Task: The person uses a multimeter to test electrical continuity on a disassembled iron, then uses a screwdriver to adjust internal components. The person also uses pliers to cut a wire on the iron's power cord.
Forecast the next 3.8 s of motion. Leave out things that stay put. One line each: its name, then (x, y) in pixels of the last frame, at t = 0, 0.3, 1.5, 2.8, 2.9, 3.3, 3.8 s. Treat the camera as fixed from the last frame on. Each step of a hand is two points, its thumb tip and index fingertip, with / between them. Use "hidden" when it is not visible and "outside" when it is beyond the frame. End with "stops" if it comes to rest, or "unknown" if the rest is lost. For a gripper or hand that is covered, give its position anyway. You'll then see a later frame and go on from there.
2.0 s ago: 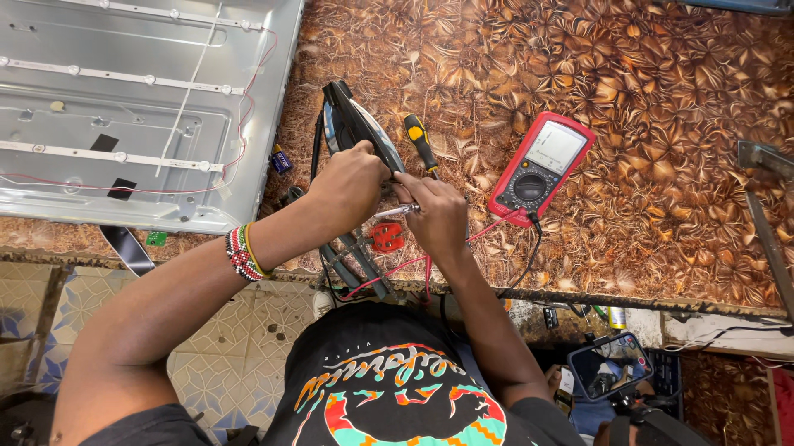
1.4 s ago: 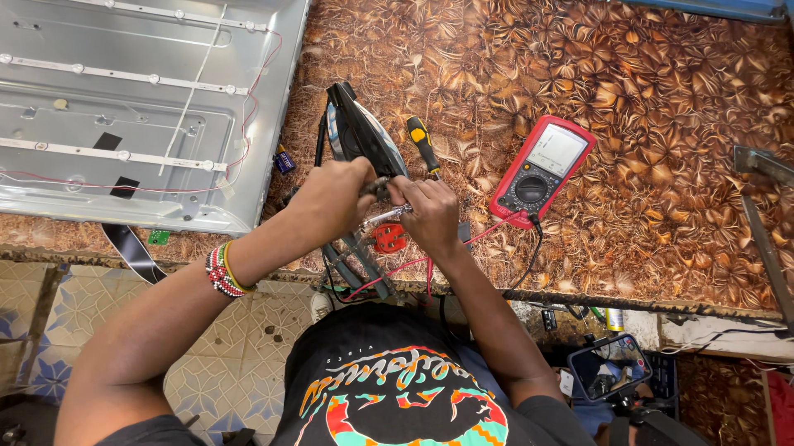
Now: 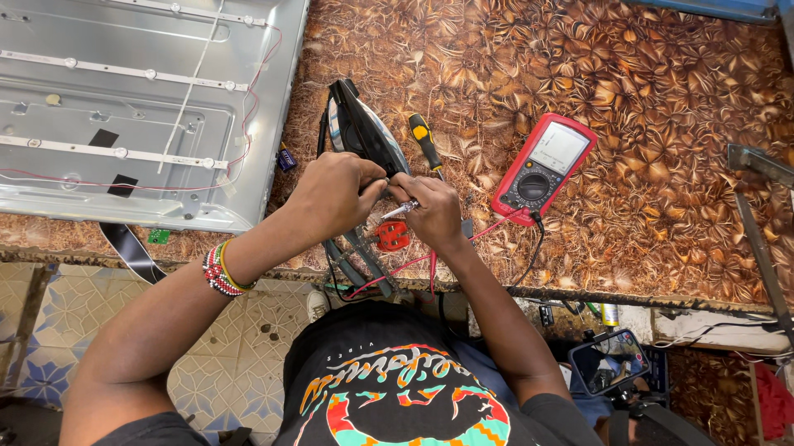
clear tester screwdriver: (399, 211) (394, 211) (416, 231) (420, 231) (416, 230) (404, 226) (403, 225)
right hand: (394, 187)/(393, 183) (393, 188)/(391, 184) (407, 238)/(415, 229) (426, 252)/(430, 227) (423, 249)/(426, 233) (409, 240)/(411, 225) (408, 240)/(413, 226)

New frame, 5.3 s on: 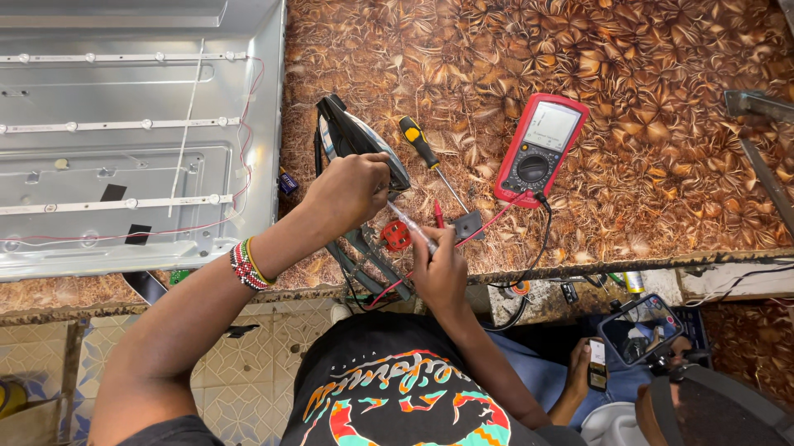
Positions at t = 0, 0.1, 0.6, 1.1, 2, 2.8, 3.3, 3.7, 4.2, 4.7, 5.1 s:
clear tester screwdriver: (412, 227) (412, 226) (412, 225) (410, 225) (407, 216) (403, 214) (403, 215) (401, 214) (409, 206) (416, 206) (402, 227)
left hand: (388, 192)/(385, 190) (386, 192)/(385, 190) (388, 191)/(389, 188) (387, 192)/(386, 187) (390, 189)/(387, 184) (383, 187)/(392, 179) (383, 185)/(390, 177) (383, 186)/(390, 180) (378, 190)/(387, 180) (379, 213)/(379, 194) (380, 203)/(375, 206)
right hand: (410, 237)/(421, 235) (420, 231)/(428, 246) (411, 238)/(419, 235) (409, 235)/(424, 230) (423, 216)/(413, 239) (418, 217)/(415, 244) (403, 228)/(418, 234) (407, 223)/(409, 242) (401, 210)/(400, 187) (382, 211)/(388, 207) (383, 218)/(382, 214)

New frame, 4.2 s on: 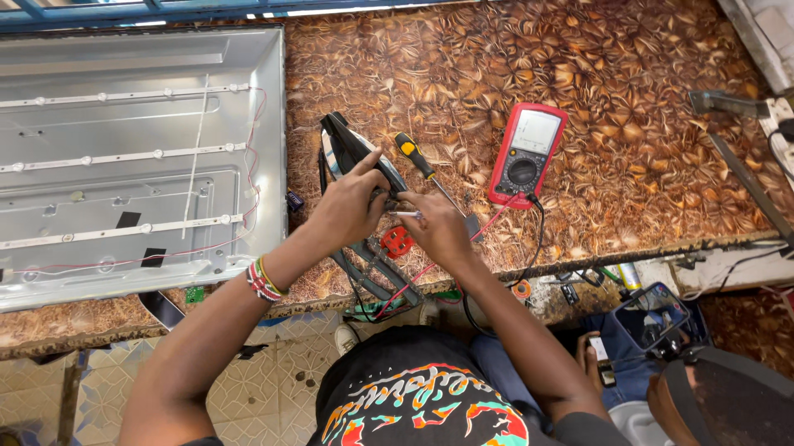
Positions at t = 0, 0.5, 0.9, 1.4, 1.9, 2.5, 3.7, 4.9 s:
clear tester screwdriver: (411, 214) (417, 213) (406, 233) (407, 223) (422, 211) (422, 203) (417, 226) (425, 210)
left hand: (382, 200)/(389, 190) (383, 222)/(382, 204) (384, 212)/(379, 216) (382, 219)/(375, 209) (389, 216)/(393, 209) stops
right hand: (403, 219)/(400, 197) (386, 221)/(392, 217) (388, 226)/(386, 223) (401, 211)/(403, 207) (411, 206)/(406, 199) (411, 198)/(412, 211) (415, 208)/(400, 202) (408, 209)/(405, 200)

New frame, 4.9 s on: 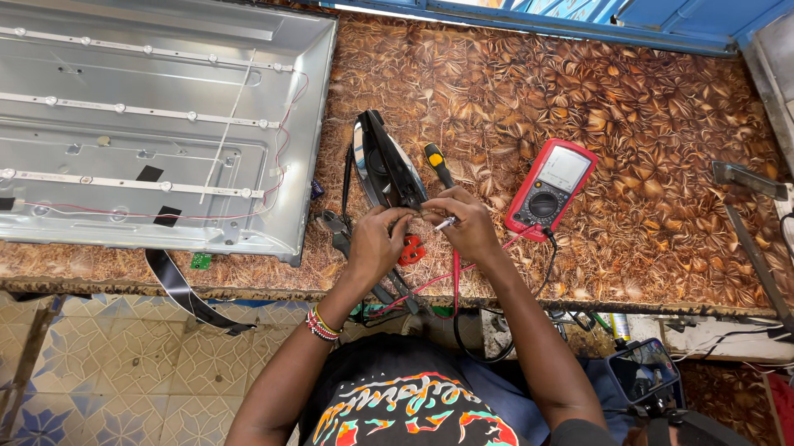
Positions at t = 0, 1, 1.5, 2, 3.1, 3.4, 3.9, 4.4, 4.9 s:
left hand: (408, 218)/(415, 212) (413, 210)/(406, 204) (410, 248)/(394, 207) (409, 208)/(409, 199) (401, 203)/(401, 206) stops
right hand: (427, 218)/(427, 209) (420, 206)/(426, 201) (419, 204)/(423, 203) (417, 209)/(418, 204) (426, 214)/(429, 209) (452, 236)/(442, 220) (437, 244)/(439, 235) (435, 240)/(440, 229) (436, 239)/(438, 227)

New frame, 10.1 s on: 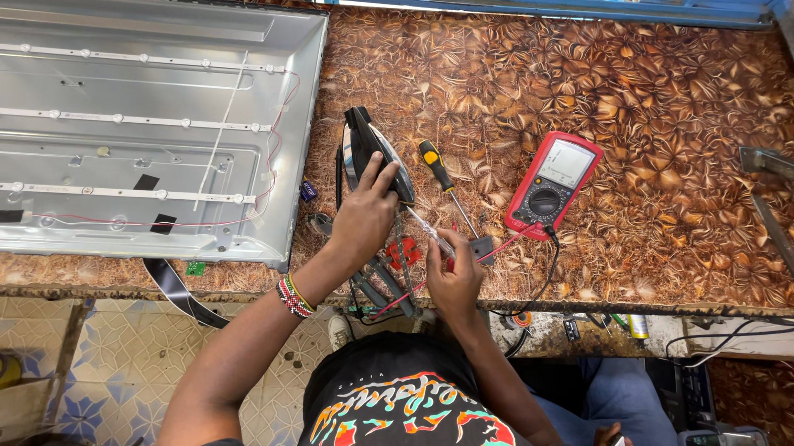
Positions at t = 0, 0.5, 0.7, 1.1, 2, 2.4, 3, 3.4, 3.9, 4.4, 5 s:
clear tester screwdriver: (431, 232) (424, 234) (423, 233) (419, 228) (417, 230) (420, 231) (427, 234) (390, 262) (380, 257) (414, 243) (427, 250)
right hand: (432, 246)/(438, 233) (421, 246)/(427, 234) (417, 241)/(420, 228) (415, 238)/(418, 223) (414, 240)/(416, 226) (416, 242)/(419, 228) (432, 249)/(436, 231) (398, 259)/(402, 252) (383, 245)/(393, 243) (411, 230)/(410, 221) (445, 252)/(442, 254)

